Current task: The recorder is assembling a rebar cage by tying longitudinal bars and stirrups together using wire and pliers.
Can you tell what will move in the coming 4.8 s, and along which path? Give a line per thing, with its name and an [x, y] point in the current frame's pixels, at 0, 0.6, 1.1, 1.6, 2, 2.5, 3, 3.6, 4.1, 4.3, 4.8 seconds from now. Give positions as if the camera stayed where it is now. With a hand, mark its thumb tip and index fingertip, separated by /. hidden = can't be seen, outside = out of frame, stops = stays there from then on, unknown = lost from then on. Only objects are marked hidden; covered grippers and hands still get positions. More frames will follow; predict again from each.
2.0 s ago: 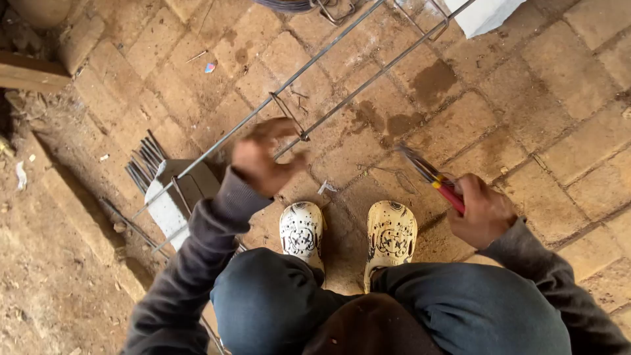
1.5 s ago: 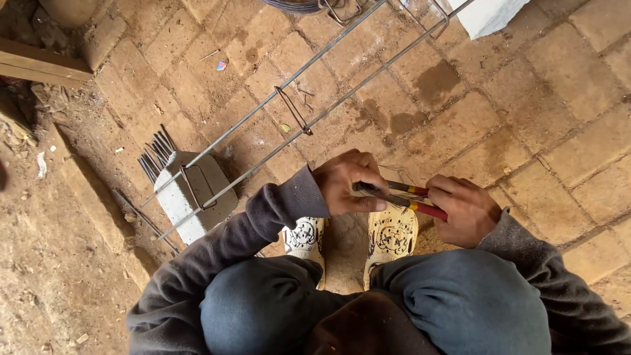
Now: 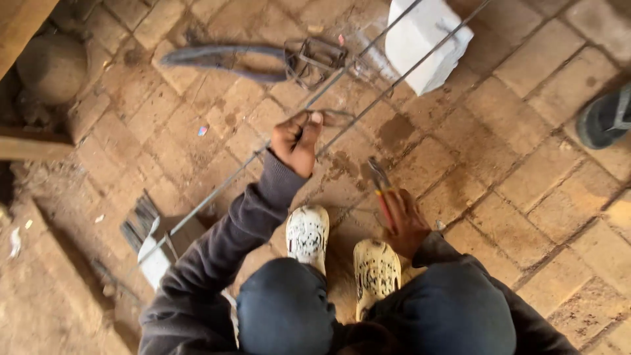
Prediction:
red-handled pliers: [385, 195] [364, 181] stops
rebar cage of two long bars with stirrups: [276, 163] [276, 163] [276, 163] [276, 163] [276, 163] [273, 194] [286, 189] [287, 188] [280, 179] [278, 184] [285, 174]
thin piece of tie wire: [333, 116] [365, 149] [346, 95] [377, 152] [384, 186] hidden hidden hidden hidden hidden hidden
left hand: [320, 117]/[330, 121] [318, 143]/[324, 143] [297, 115]/[301, 107] [359, 149]/[362, 140] [373, 195]/[376, 196] [253, 189]/[246, 179] [265, 181]/[268, 174] [266, 183]/[265, 180] [303, 175]/[288, 152] [339, 151]/[322, 132] [351, 149]/[346, 128]
right hand: [384, 227]/[390, 192] [397, 159]/[401, 151] [387, 124]/[387, 108] [393, 163]/[379, 136] [396, 180]/[390, 180] [425, 111]/[431, 119] [405, 107]/[411, 118] [421, 98]/[424, 103] [384, 91]/[390, 83] [383, 90]/[387, 89] [382, 88]/[386, 89]

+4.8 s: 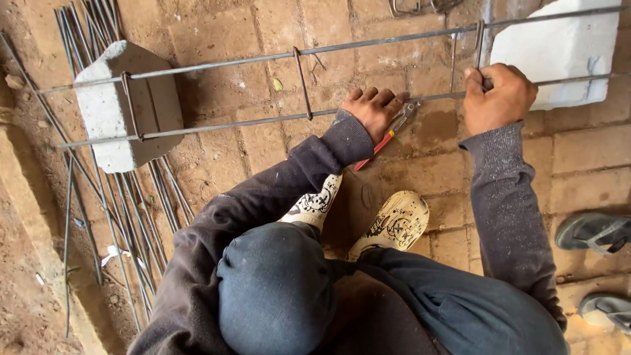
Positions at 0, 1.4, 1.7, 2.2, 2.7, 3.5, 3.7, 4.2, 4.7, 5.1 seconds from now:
rebar cage of two long bars with stirrups: [303, 84] [290, 95] stops
thin piece of tie wire: hidden [477, 204] [456, 194] [429, 179] [450, 137] [446, 160] [450, 154] [442, 142] [444, 123] [446, 117]
left hand: [389, 113]/[404, 87] [423, 120]/[430, 74] [444, 115]/[456, 91] [442, 116]/[456, 91] [443, 121]/[453, 81] [439, 121]/[456, 82] [443, 121]/[459, 83] [444, 121]/[460, 82] [439, 126]/[434, 102] [445, 105]/[440, 115]
right hand: [472, 77]/[475, 82] [501, 157]/[496, 151] [476, 168]/[474, 159] [473, 131]/[475, 125] [462, 122]/[464, 117] [466, 123]/[465, 124] [464, 126]/[460, 124] [456, 123]/[457, 122] [459, 116]/[461, 125] [462, 117]/[464, 127]

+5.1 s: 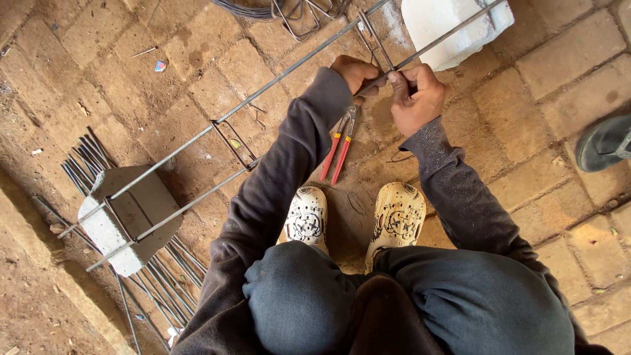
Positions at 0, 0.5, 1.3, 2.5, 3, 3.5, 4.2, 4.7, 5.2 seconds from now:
thin piece of tie wire: [383, 79] [376, 73] [381, 79] [388, 81] [394, 116] [390, 97] [387, 110] [386, 108] [395, 88]
left hand: [376, 68]/[381, 77] [356, 73]/[355, 62] [376, 86]/[381, 71] [387, 86]/[378, 61] [387, 89]/[384, 63] [388, 94]/[388, 68] [392, 95]/[391, 72] [373, 121]/[383, 81] [383, 109]/[370, 112]
right hand: [394, 71]/[402, 79] [393, 70]/[400, 79] [395, 65]/[397, 70] [397, 60]/[403, 80] [403, 81]/[399, 78] [401, 91]/[395, 85] [394, 95]/[395, 88] [397, 92]/[401, 88] [407, 87]/[413, 88]

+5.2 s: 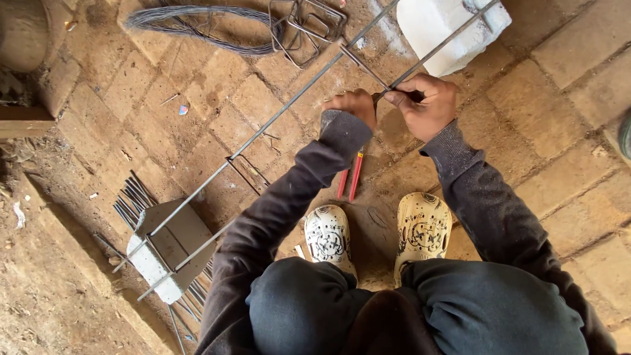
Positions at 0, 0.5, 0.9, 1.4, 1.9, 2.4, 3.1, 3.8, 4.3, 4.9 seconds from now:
thin piece of tie wire: [381, 95] [366, 92] [378, 96] [380, 100] [390, 106] [399, 144] [397, 121] [401, 105] stops
left hand: [375, 116]/[364, 120] [344, 92]/[342, 90] [372, 83]/[382, 100] [368, 80]/[374, 90] [381, 101]/[376, 92] [395, 97]/[390, 87] [391, 105]/[395, 90] [398, 87]/[400, 84] [370, 78]/[381, 53] [361, 74]/[385, 50]
right hand: [389, 93]/[394, 92] [389, 90]/[393, 89] [387, 94]/[392, 93] [384, 101]/[389, 102] [393, 94]/[393, 92] [403, 110]/[393, 107] [387, 130]/[385, 136] [403, 104]/[403, 107] [414, 97]/[408, 112] [405, 96]/[409, 106]

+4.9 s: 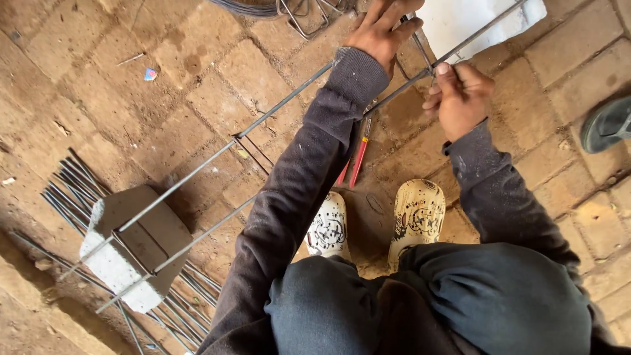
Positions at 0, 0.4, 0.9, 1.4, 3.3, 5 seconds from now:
red-handled pliers: [358, 153] [354, 155] [386, 150] [498, 148] [549, 62] [465, 134]
thin piece of tie wire: [434, 75] [441, 76] [441, 76] [441, 76] [452, 71] [445, 65]
left hand: [382, 39]/[417, 14] [383, 40]/[414, 21] [421, 14]/outside [433, 11]/[409, 2] [444, 3]/outside unknown
right hand: [436, 67]/[435, 78] [348, 161]/[372, 166] [376, 154]/[379, 162] [530, 168]/[534, 150] [549, 73]/[545, 76] [445, 175]/[459, 170]

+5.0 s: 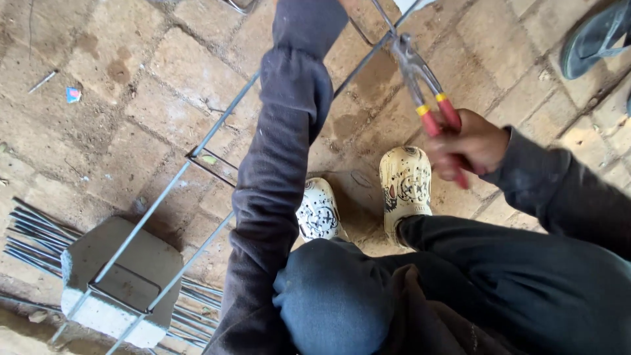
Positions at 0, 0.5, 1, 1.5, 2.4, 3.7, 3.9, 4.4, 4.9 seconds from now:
red-handled pliers: [431, 106] [444, 94] [453, 82] [446, 126] [428, 99] [422, 76] stops
thin piece of tie wire: [396, 37] [393, 55] [512, 65] [410, 73] [274, 79] [314, 127] [313, 145] [359, 127] hidden
right hand: [420, 152]/[432, 144] [443, 113]/[456, 110] [456, 119]/[467, 95] [452, 158]/[429, 145] [436, 121]/[440, 107] [403, 125]/[409, 124] [419, 148]/[417, 103] [393, 152]/[377, 139] [493, 51]/[490, 45]

